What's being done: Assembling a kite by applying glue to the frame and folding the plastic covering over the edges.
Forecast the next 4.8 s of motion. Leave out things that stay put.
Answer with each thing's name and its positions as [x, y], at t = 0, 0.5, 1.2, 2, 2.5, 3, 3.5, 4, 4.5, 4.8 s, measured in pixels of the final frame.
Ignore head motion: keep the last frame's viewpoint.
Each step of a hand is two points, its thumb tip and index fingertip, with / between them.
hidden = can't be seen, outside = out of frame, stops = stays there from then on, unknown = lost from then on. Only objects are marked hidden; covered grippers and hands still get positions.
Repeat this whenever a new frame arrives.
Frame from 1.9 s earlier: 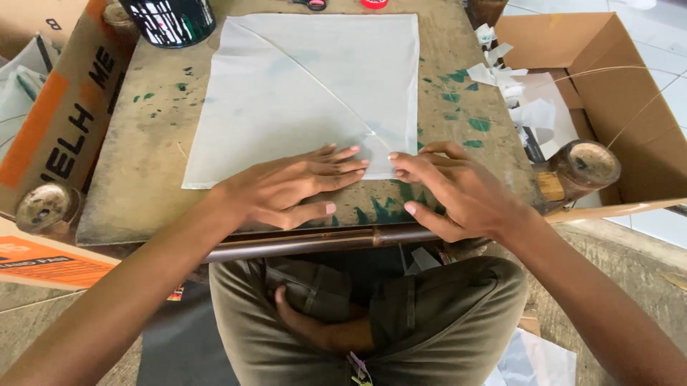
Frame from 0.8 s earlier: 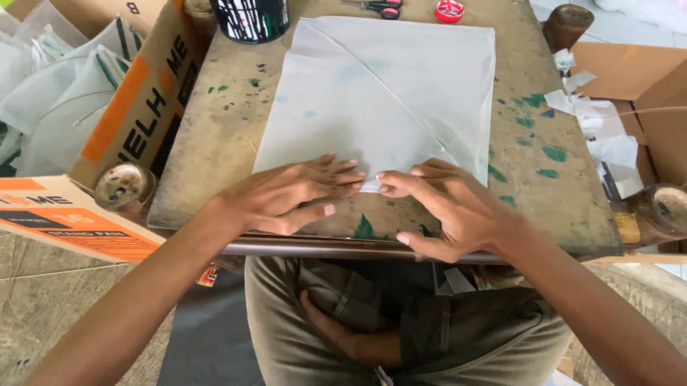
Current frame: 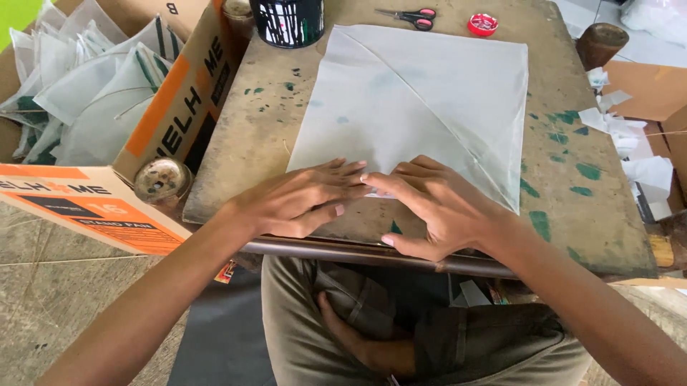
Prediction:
white translucent kite with bamboo frame: [416, 112] [416, 112] [416, 112] [419, 115] [408, 121] [418, 114] [559, 9] outside outside outside
left hand: [338, 207]/[370, 192] [289, 196]/[315, 181] [256, 202]/[284, 180] [372, 130]/[364, 131] [465, 89]/[464, 79] [476, 69]/[477, 62] outside outside outside outside
right hand: [385, 237]/[358, 177] [371, 236]/[338, 184] [315, 232]/[273, 182] [467, 108]/[482, 70] [512, 96]/[538, 77] [533, 73]/[548, 59] outside outside outside outside

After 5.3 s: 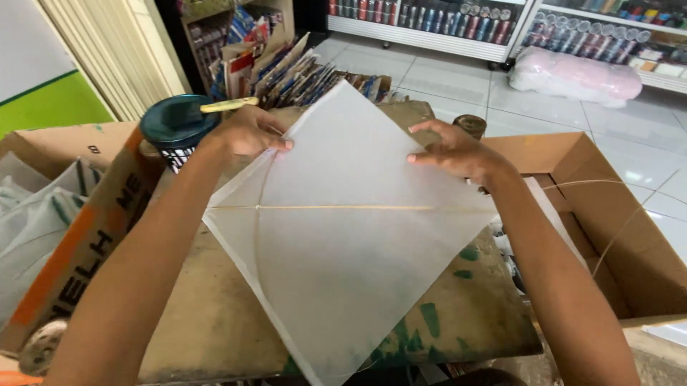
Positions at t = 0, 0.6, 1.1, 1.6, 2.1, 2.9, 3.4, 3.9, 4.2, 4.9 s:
white translucent kite with bamboo frame: [346, 214] [353, 229] [339, 231] stops
left hand: [291, 147]/[286, 132] [324, 155]/[325, 140] [323, 152]/[330, 146] [358, 151]/[367, 142] [339, 134]/[348, 127] [348, 151]/[352, 147] [345, 160]/[348, 156] [345, 164]/[345, 165] [343, 163]/[349, 159] [339, 162]/[343, 147]
right hand: [409, 162]/[409, 131] [421, 186]/[428, 156] [417, 196]/[414, 159] [413, 195]/[413, 158] [415, 187]/[414, 157] [412, 179]/[410, 151] [401, 177]/[397, 153] [398, 179]/[397, 155] [395, 180]/[398, 156] [374, 159]/[360, 126]

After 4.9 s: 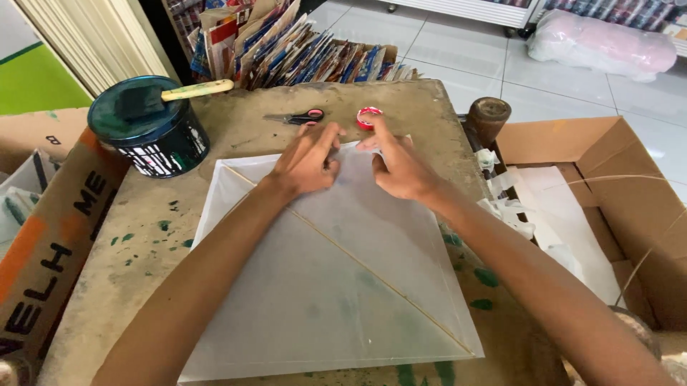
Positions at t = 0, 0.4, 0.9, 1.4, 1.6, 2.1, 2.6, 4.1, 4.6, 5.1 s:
small red glue cap: [368, 117] [368, 117] [368, 117] [368, 117] [368, 117] [382, 116] [391, 143] [389, 146] [364, 134] [358, 134]
left hand: [334, 160]/[338, 142] [332, 161]/[341, 143] [329, 160]/[334, 146] [334, 162]/[344, 143] [362, 143]/[355, 115] [387, 132]/[377, 102] [399, 162]/[384, 131] [398, 165]/[380, 138] [373, 148]/[349, 118] [381, 163]/[384, 144]
right hand: [375, 159]/[358, 119] [365, 151]/[345, 112] [369, 148]/[354, 107] [411, 155]/[403, 105] [431, 161]/[435, 122] [426, 160]/[425, 131] [411, 182]/[385, 152] [407, 189]/[382, 157] [424, 168]/[413, 134] [408, 179]/[414, 148]

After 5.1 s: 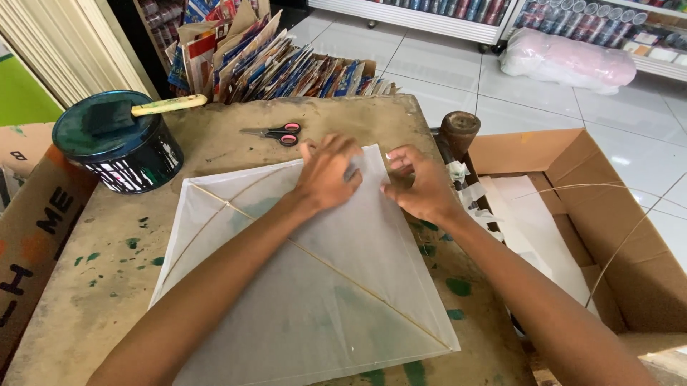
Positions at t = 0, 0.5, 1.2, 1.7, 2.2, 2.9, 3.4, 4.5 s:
left hand: [357, 174]/[360, 156] [357, 176]/[367, 162] [355, 177]/[367, 163] [356, 177]/[367, 163] [355, 176]/[366, 162] [357, 175]/[368, 162] [370, 176]/[370, 163] [377, 180]/[370, 163]
right hand: [383, 190]/[389, 159] [394, 160]/[379, 145] [391, 163]/[375, 147] [390, 160]/[374, 148] [391, 166]/[376, 153] [398, 181]/[379, 163] [404, 194]/[384, 174] [416, 214]/[395, 204]

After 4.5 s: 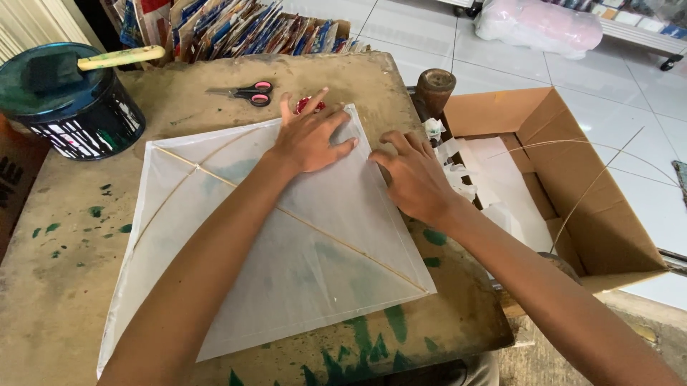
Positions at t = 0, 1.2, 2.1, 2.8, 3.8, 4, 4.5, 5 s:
right hand: [394, 173]/[373, 164] [391, 158]/[379, 165] [398, 187]/[374, 174] [391, 150]/[365, 127] [364, 127]/[350, 113] [368, 127]/[351, 115] [370, 134]/[354, 122] [380, 146]/[361, 135]

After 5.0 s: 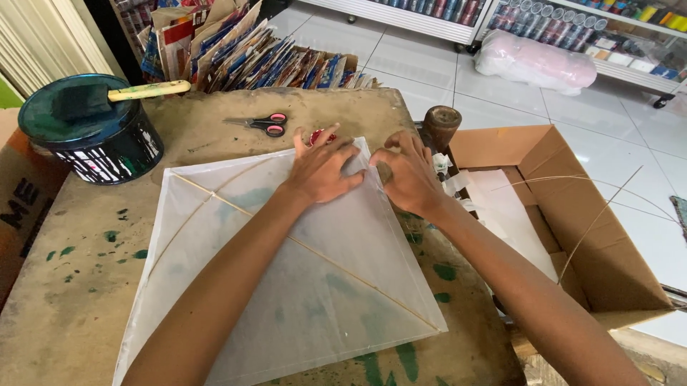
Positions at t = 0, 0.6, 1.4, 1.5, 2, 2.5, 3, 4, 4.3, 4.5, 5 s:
small red glue cap: [319, 137] [319, 137] [319, 137] [319, 137] [319, 137] [323, 144] [347, 158] [353, 161] [339, 156] [339, 159] [341, 163]
left hand: [367, 170]/[357, 156] [382, 186]/[358, 154] [378, 198]/[371, 190] [379, 199]/[372, 189] [369, 184]/[342, 143] [337, 161]/[305, 126] [354, 175]/[340, 144] [361, 174]/[345, 150] [345, 171]/[325, 136] [347, 175]/[329, 138] [367, 224]/[384, 225]
right hand: [391, 178]/[372, 167] [430, 228]/[392, 205] [419, 238]/[389, 218] [419, 242]/[393, 221] [423, 211]/[407, 192] [375, 173]/[366, 151] [360, 192]/[350, 157] [361, 198]/[340, 163] [385, 196]/[363, 164] [423, 202]/[394, 188] [431, 240]/[399, 224]

